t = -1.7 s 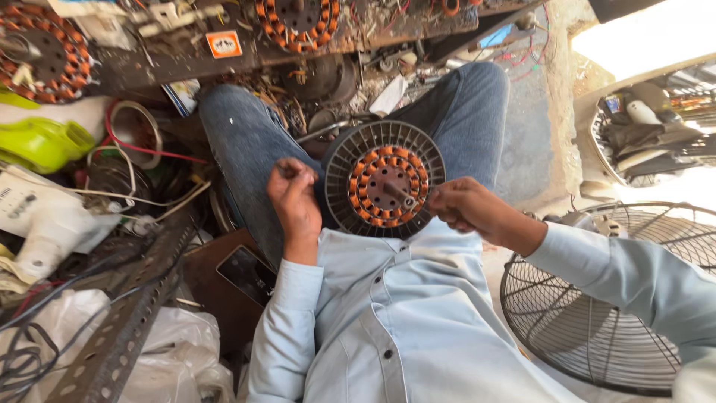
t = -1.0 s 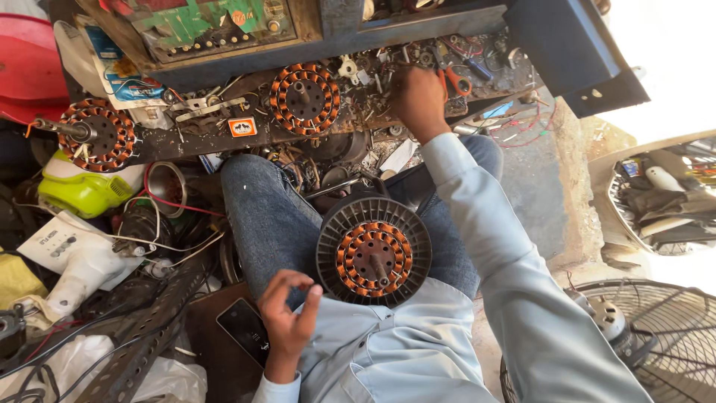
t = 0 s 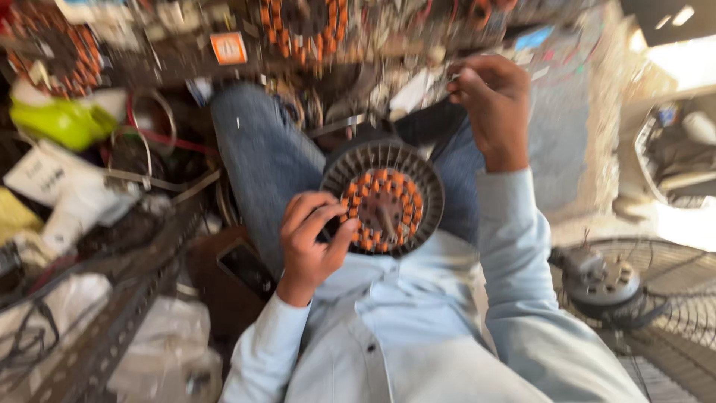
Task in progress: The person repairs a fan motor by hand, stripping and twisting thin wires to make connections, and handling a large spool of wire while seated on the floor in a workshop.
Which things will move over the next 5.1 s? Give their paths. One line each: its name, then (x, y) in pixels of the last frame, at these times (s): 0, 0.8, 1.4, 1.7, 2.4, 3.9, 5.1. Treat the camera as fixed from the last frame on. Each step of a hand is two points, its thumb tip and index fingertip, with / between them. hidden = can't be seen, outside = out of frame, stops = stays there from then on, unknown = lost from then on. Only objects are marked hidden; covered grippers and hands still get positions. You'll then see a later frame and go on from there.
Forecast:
left hand: (350, 218)/(342, 209) (375, 264)/(379, 254) (372, 264)/(374, 258) (395, 263)/(395, 256) (394, 264)/(395, 255) (398, 249)/(400, 247) (398, 248)/(393, 252)
right hand: (465, 76)/(465, 63) (505, 217)/(506, 211) (483, 222)/(484, 216) (462, 229)/(461, 224) (437, 257)/(439, 249) (416, 253)/(416, 247) (414, 253)/(414, 247)

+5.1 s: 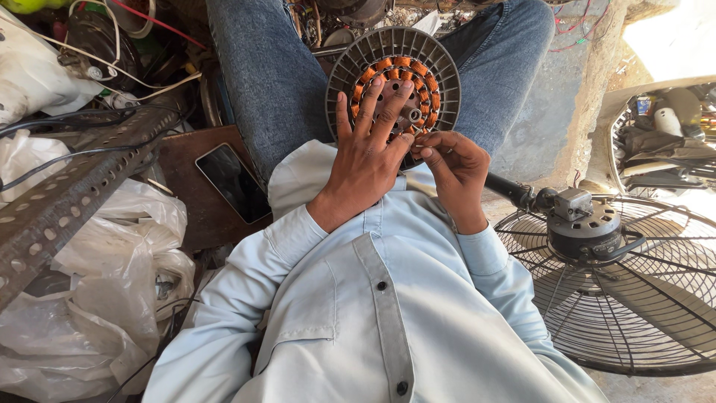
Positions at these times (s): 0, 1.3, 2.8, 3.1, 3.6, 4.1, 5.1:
fan stator with copper coils: (395, 100) (404, 101) (404, 103) (406, 105) (409, 108) (396, 99) (406, 112)
left hand: (407, 142)/(399, 148) (403, 156)/(402, 137) (407, 158)/(404, 150) (410, 157)/(410, 147) (412, 144)/(405, 127) (401, 134)/(394, 131) (417, 149)/(421, 138)
right hand: (423, 149)/(424, 142) (412, 150)/(417, 142) (431, 151)/(434, 153) (412, 155)/(417, 145) (492, 41)/(499, 41) outside (480, 139)/(482, 132)

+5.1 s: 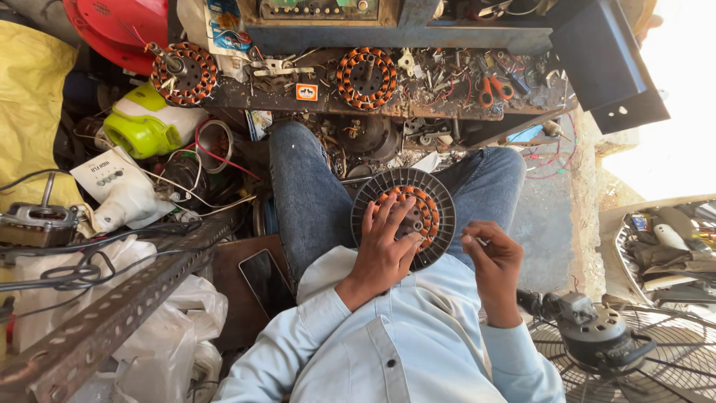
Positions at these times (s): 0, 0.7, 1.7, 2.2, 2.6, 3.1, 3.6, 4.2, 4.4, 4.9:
right hand: (465, 238)/(466, 233) (438, 246)/(437, 242) (439, 242)/(438, 236) (435, 248)/(434, 242) (431, 250)/(431, 244) (431, 248)/(431, 243) (428, 249)/(430, 243) (438, 245)/(437, 241) stops

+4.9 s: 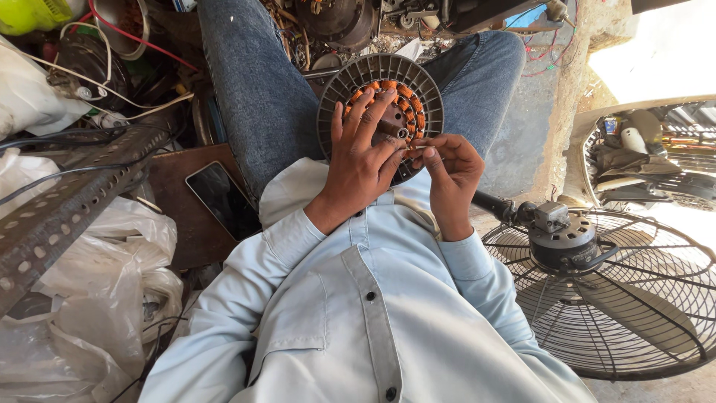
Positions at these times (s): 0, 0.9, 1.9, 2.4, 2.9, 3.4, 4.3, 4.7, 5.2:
fan stator with copper coils: (384, 120) (390, 120) (393, 122) (393, 122) (396, 126) (392, 131) (395, 132) (397, 130) (404, 120)
left hand: (402, 154)/(401, 146) (406, 155)/(404, 143) (406, 156)/(405, 147) (405, 156)/(402, 148) (408, 162)/(405, 151) (403, 169)/(403, 155) (399, 169)/(398, 157) (400, 164)/(385, 156) (411, 137)/(418, 116)
right hand: (428, 148)/(428, 144) (428, 149)/(428, 144) (415, 153)/(417, 146) (413, 154)/(415, 147) (413, 158)/(418, 146) (417, 162)/(418, 154) (405, 167)/(408, 155) (407, 169)/(407, 153) (437, 141)/(452, 141)

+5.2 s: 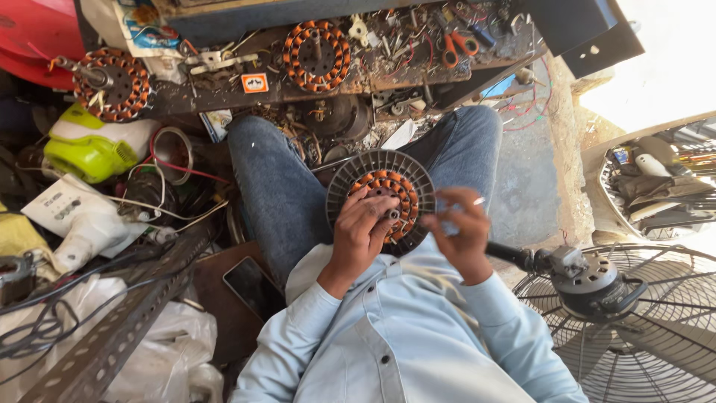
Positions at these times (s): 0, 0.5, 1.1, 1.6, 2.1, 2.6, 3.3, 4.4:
fan stator with copper coils: (383, 205) (361, 153) (359, 85) (374, 49) (378, 47) stops
thin red wire: hidden hidden hidden hidden (467, 47) (474, 67) (454, 74) (345, 182)
left hand: (394, 216)/(395, 198) (367, 149)/(365, 141) (362, 72)/(359, 59) (382, 40)/(381, 27) (386, 42)/(387, 27) (385, 47)/(385, 31) (379, 78)/(375, 70) (261, 226)/(253, 226)
right hand: (417, 214)/(430, 211) (412, 90)/(417, 81) (388, 40)/(392, 38) (464, 34)/(466, 27) (477, 54)/(473, 57) (496, 91)/(485, 96) (478, 97)/(467, 105) (448, 135)/(441, 131)

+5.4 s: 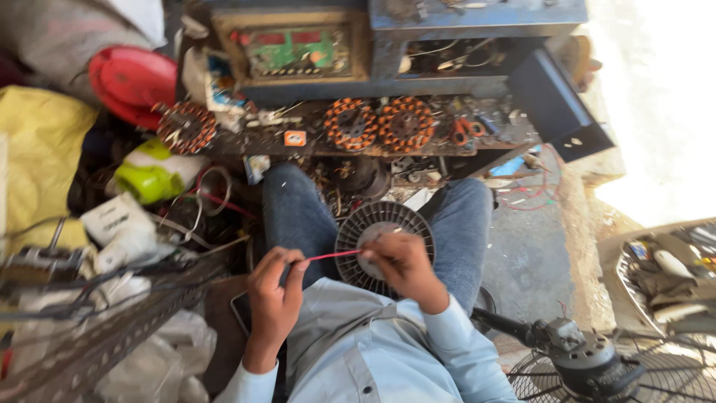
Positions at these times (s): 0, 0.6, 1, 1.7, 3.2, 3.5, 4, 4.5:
thin red wire: (335, 254) (334, 242) (343, 228) (370, 216) (405, 261) (405, 276) (404, 288) (398, 279)
left hand: (304, 256)/(300, 259) (280, 252)/(275, 255) (270, 238)/(264, 241) (360, 222)/(354, 220) (376, 286)/(366, 282) (375, 297)/(368, 292) (371, 304)/(368, 299) (362, 305)/(364, 298)
right hand: (366, 255)/(367, 252) (396, 228)/(398, 228) (428, 213)/(432, 212) (379, 215)/(378, 210) (439, 247)/(441, 242) (445, 257)/(443, 252) (442, 285)/(437, 277) (432, 268)/(429, 258)

